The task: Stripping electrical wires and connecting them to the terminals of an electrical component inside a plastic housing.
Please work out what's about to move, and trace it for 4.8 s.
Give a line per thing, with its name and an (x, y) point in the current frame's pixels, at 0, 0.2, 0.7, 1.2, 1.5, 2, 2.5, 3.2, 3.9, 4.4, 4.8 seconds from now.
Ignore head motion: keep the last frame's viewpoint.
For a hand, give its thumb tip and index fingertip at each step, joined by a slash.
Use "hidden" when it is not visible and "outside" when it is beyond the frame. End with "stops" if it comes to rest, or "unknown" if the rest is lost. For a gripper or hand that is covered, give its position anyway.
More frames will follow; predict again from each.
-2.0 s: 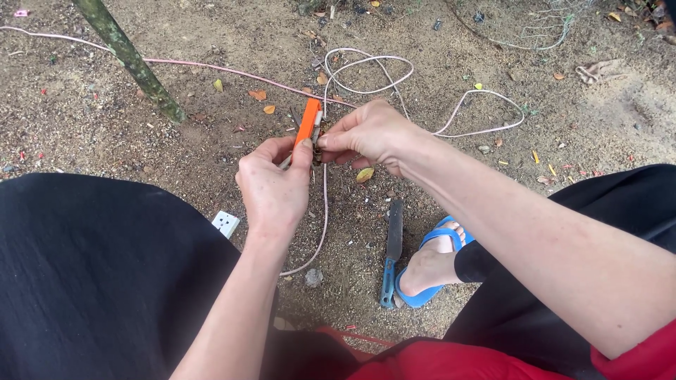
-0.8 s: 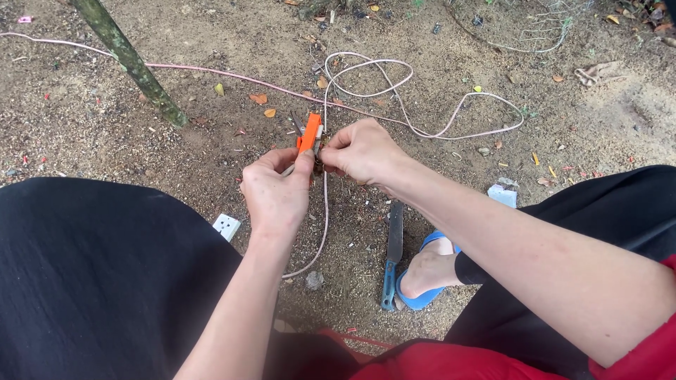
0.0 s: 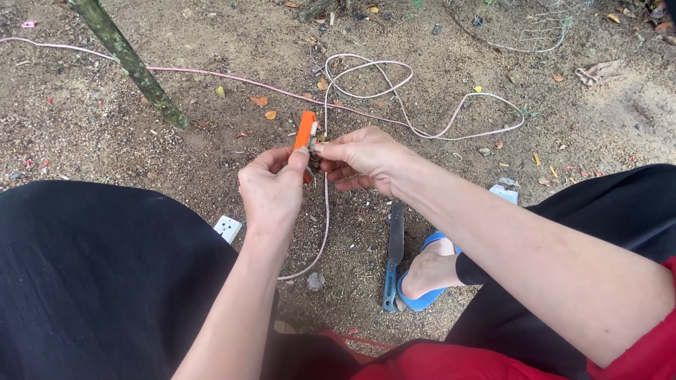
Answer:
orange socket housing with attached beige cord: (306, 140) (310, 140) (311, 139) (299, 138) (281, 125) (299, 126) (310, 126) (308, 127) (312, 129) (318, 140) (316, 147)
left hand: (302, 149)/(298, 150) (302, 152)/(301, 151) (303, 151)/(301, 150) (284, 138)/(290, 152) (254, 120)/(272, 134) (272, 122)/(286, 135) (281, 135)/(278, 125) (291, 154)/(294, 142) (296, 149)/(298, 149) (301, 154)/(302, 156) (305, 162)/(306, 166)
right hand: (314, 150)/(318, 156) (314, 156)/(320, 159) (315, 158)/(320, 161) (325, 141)/(326, 156) (313, 128)/(305, 141) (310, 126)/(307, 134) (310, 126)/(313, 132) (307, 138)/(309, 137) (308, 139)/(310, 139) (313, 145)/(315, 149) (311, 157)/(316, 158)

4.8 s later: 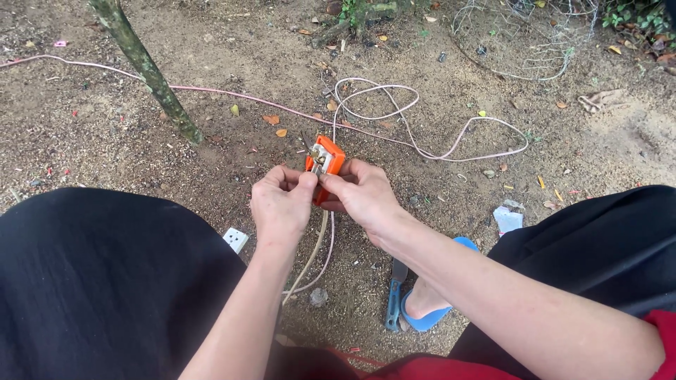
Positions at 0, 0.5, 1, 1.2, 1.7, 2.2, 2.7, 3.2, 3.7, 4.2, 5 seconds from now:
orange socket housing with attached beige cord: (323, 167) (328, 176) (335, 176) (331, 178) (333, 183) (330, 158) (327, 134) (360, 77) (427, 65) (352, 116) (320, 145)
left hand: (312, 180)/(312, 184) (313, 189)/(312, 195) (325, 192)/(325, 192) (316, 193)/(318, 193) (286, 172)/(294, 179) (276, 167)/(303, 159) (324, 157)/(323, 150) (314, 193)/(316, 181) (267, 184)/(282, 182) (306, 120)/(317, 131) (310, 139)/(313, 149)
right hand: (318, 176)/(322, 177) (321, 191)/(324, 190) (331, 185)/(333, 187) (323, 191)/(327, 189) (336, 190)/(335, 190) (347, 156)/(340, 166) (355, 128)/(342, 141) (383, 87)/(363, 101) (432, 89)/(409, 80) (368, 112)/(360, 121) (345, 143)/(341, 134)

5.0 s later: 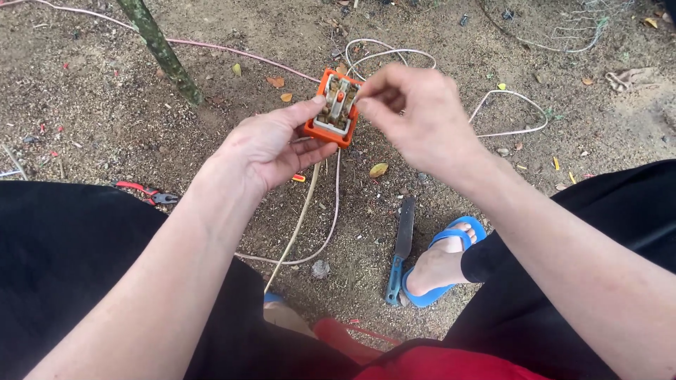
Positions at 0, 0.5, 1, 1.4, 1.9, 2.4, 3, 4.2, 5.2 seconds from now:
orange socket housing with attached beige cord: (335, 108) (340, 130) (337, 131) (339, 143) (341, 149) (338, 147) (334, 137) (331, 148) (327, 145)
left hand: (324, 100)/(326, 112) (335, 119)/(331, 129) (340, 120)/(333, 128) (339, 126)/(332, 138) (338, 129)/(329, 145) (334, 128)/(328, 145) (332, 118)/(323, 135) (328, 124)/(321, 141) (324, 124)/(313, 140)
right hand: (363, 106)/(359, 96) (356, 135)/(350, 135) (353, 145)/(346, 145) (355, 151)/(349, 151) (356, 151)/(357, 148) (354, 144)/(349, 144) (353, 139)/(350, 140) (347, 149)/(352, 143) (342, 143)/(345, 139)

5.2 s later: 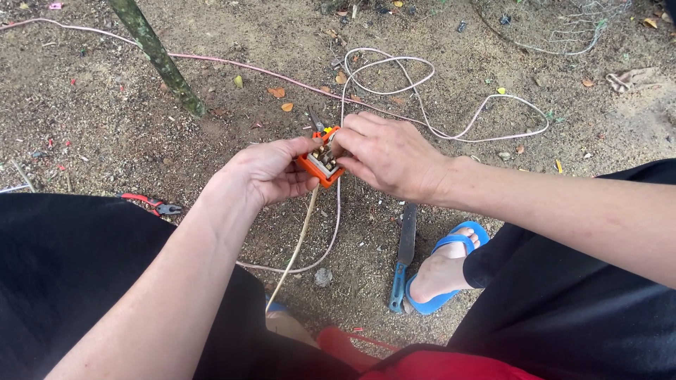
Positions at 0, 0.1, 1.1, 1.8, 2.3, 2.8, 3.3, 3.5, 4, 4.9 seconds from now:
orange socket housing with attached beige cord: (325, 158) (324, 158) (331, 122) (338, 128) (340, 131) (335, 141) (335, 154) (339, 148) (339, 154) (336, 164)
left hand: (322, 138)/(312, 154) (322, 139)/(312, 154) (317, 119)/(316, 127) (320, 127)/(323, 129) (318, 129)/(305, 113) (327, 144)/(333, 138) (324, 160)/(329, 161) (324, 153)/(330, 156) (325, 163)/(312, 161) (326, 174)/(325, 174)
right hand: (340, 157)/(343, 152) (340, 158)/(342, 154) (363, 123)/(353, 133) (350, 126)/(348, 131) (353, 127)/(348, 135) (349, 138)/(346, 146) (346, 151)/(342, 153) (350, 148)/(344, 149) (349, 154)/(344, 155) (352, 165)/(349, 163)

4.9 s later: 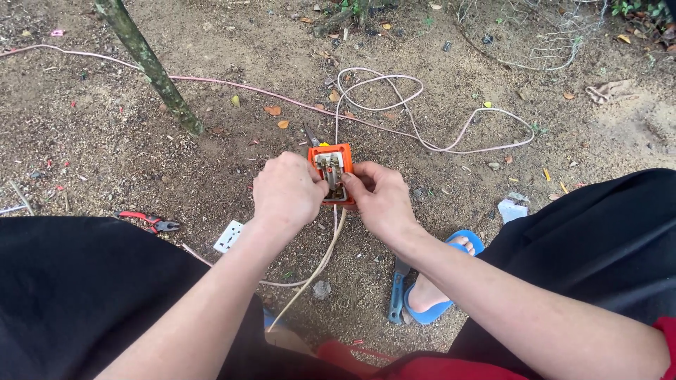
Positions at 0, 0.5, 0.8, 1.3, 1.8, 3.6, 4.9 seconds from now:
orange socket housing with attached beige cord: (332, 174) (338, 169) (342, 174) (339, 167) (352, 167) (353, 71) (338, 97)
left hand: (322, 184)/(320, 185) (329, 181)/(315, 180) (327, 181)/(327, 184) (331, 181)/(333, 179) (330, 145)/(331, 164) (341, 47)/(352, 52) (332, 106)/(324, 101)
right hand: (347, 175)/(343, 173) (352, 172)/(348, 169) (353, 175)/(349, 173) (354, 169)/(351, 167) (365, 163)/(363, 170) (403, 129)/(390, 123) (354, 115)/(355, 100)

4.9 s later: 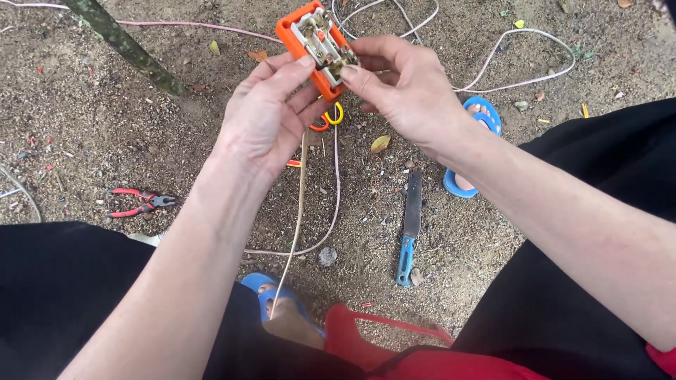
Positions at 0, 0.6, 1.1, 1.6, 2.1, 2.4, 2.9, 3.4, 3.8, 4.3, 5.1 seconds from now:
orange socket housing with attached beige cord: (320, 49) (327, 56) (331, 63) (342, 75) (341, 88) (303, 66) (312, 65) (311, 53) (311, 67) (308, 84) (310, 75)
left hand: (312, 64)/(302, 56) (319, 58)/(313, 58) (331, 67)/(326, 64) (341, 72)/(337, 72) (333, 80)/(331, 79) (286, 64)/(286, 54) (300, 68)/(297, 57) (299, 57)/(281, 57) (287, 62)/(292, 58) (291, 65)/(290, 67) (292, 59)/(295, 62)
right hand: (344, 75)/(346, 50) (347, 55)/(348, 54) (343, 69)/(352, 68) (359, 82)/(363, 77) (352, 88)/(347, 76) (368, 48)/(370, 44) (343, 75)/(344, 67) (354, 70)/(352, 57) (335, 74)/(334, 63) (325, 90)/(324, 74) (328, 82)/(328, 72)

